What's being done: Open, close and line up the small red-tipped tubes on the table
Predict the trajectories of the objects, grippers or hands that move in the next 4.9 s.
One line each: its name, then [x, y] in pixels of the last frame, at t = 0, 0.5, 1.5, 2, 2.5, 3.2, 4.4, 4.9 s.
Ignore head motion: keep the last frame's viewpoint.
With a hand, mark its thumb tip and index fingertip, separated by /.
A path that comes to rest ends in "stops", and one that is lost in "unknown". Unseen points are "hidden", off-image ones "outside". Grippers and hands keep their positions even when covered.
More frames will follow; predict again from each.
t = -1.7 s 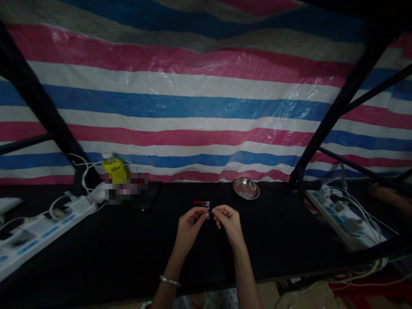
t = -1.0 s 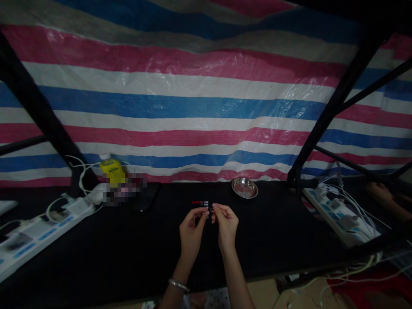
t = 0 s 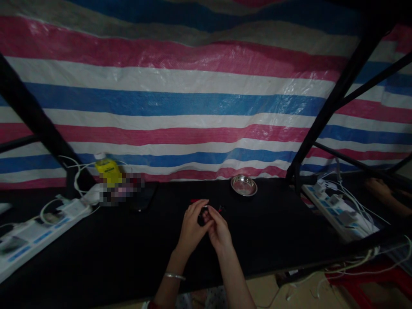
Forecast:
black tube with silver end: [199, 205] [199, 205] [199, 206] [201, 201] [212, 206] [210, 211] [199, 205] [198, 208]
left hand: [210, 218]/[209, 202] [164, 194]/[154, 188] [193, 208]/[194, 207] [196, 205]/[194, 196] [206, 215]/[200, 203] [207, 215]/[200, 207] [190, 205]/[192, 205] [188, 208]/[190, 208]
right hand: [209, 209]/[208, 207] [227, 207]/[227, 206] [228, 206]/[229, 206] [229, 203]/[231, 203] [228, 194]/[231, 190] [220, 202]/[222, 195] [210, 203]/[210, 201] [209, 209]/[208, 208]

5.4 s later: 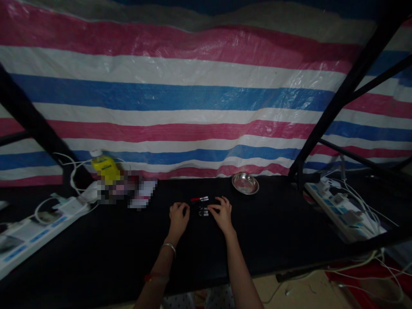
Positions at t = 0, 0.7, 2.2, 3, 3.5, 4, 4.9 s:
left hand: [188, 208]/[189, 207] [187, 206]/[188, 206] [229, 217]/[233, 207] [229, 217]/[235, 216] [228, 210]/[229, 208] [228, 211]/[229, 207] [202, 200]/[201, 200]
right hand: [210, 208]/[208, 206] [226, 204]/[223, 199] [236, 205]/[233, 205] [240, 202]/[238, 204] [236, 201]/[234, 205] [232, 202]/[232, 204] [233, 205]/[235, 204]

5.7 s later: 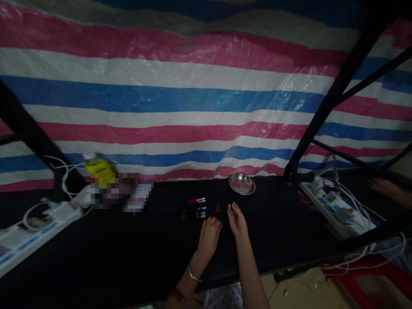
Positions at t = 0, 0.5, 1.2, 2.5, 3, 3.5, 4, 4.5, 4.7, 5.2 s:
black tube with silver end: [196, 209] [196, 209] [196, 209] [196, 209] [196, 209] [196, 209] [195, 207] [201, 206] [203, 207] [205, 208]
left hand: [220, 225]/[223, 228] [215, 219]/[219, 215] [213, 219]/[213, 216] [212, 218]/[214, 215] [198, 215]/[192, 207] [195, 211]/[186, 205] [191, 210]/[186, 203] [194, 209]/[192, 207] [198, 210]/[197, 209] [201, 210]/[199, 209]
right hand: [231, 205]/[235, 204] [221, 210]/[220, 206] [218, 210]/[219, 208] [215, 213]/[216, 210] [216, 207]/[219, 202] [207, 206]/[207, 201] [206, 209]/[204, 202] [215, 202]/[217, 198] stops

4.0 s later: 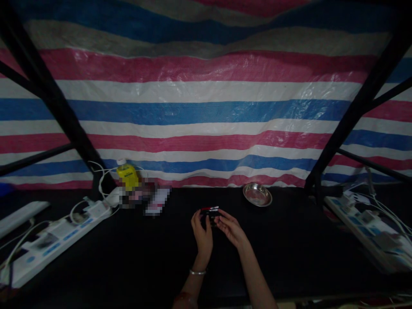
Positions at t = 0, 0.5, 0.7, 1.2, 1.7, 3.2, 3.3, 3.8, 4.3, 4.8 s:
black tube with silver end: [210, 215] [215, 214] [218, 215] [219, 216] [214, 219] [214, 219] [213, 215] stops
left hand: [206, 217]/[201, 209] [209, 216]/[207, 214] [212, 217]/[212, 216] [215, 218]/[213, 216] [207, 219]/[205, 218] [204, 223]/[204, 219] [203, 217]/[203, 215] [201, 211]/[203, 210] [201, 213]/[203, 212] [199, 215]/[202, 213]
right hand: [220, 217]/[218, 210] [229, 211]/[232, 206] [230, 210]/[233, 206] [230, 209]/[232, 206] [221, 222]/[227, 211] [228, 218]/[227, 215] [226, 214]/[224, 211] [223, 214]/[218, 210] stops

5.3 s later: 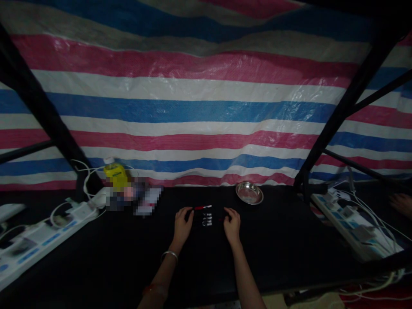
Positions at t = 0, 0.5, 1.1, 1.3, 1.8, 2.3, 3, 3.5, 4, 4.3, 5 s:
left hand: [193, 211]/[193, 209] [220, 229]/[224, 221] [222, 228]/[227, 224] [221, 229]/[227, 226] [221, 229]/[228, 227] [221, 230]/[228, 227] [225, 229]/[230, 231] [221, 225]/[227, 220] [216, 222]/[218, 222] [214, 220]/[216, 221] [217, 221]/[220, 220]
right hand: [227, 217]/[224, 208] [225, 220]/[223, 215] [227, 219]/[224, 217] [227, 219]/[224, 217] [227, 219]/[224, 216] [229, 219]/[226, 219] [231, 216]/[229, 215] [229, 218]/[227, 213] [222, 225]/[220, 221] [223, 225]/[221, 221] [220, 225]/[218, 215]

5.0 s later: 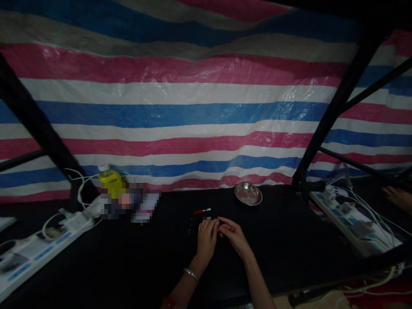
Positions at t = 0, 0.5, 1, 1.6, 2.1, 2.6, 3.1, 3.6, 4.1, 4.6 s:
small red tube cap: [219, 223] [223, 221] [218, 206] [210, 207] [213, 209] [213, 207] [212, 208] [216, 206] [206, 208] hidden
left hand: [216, 225]/[220, 223] [204, 216]/[204, 210] [195, 209]/[196, 208] [198, 210]/[198, 210] [198, 211]/[197, 211] [196, 212]/[196, 206] [198, 214]/[198, 205] [199, 215]/[203, 209] [200, 217]/[203, 210] [197, 213]/[200, 208]
right hand: [220, 229]/[217, 219] [225, 217]/[227, 213] [219, 203]/[222, 204] [212, 203]/[216, 204] [216, 204]/[219, 205] [219, 203]/[220, 205] [217, 204]/[219, 206] [219, 203]/[222, 203] [206, 212]/[208, 206] [212, 207]/[213, 204]

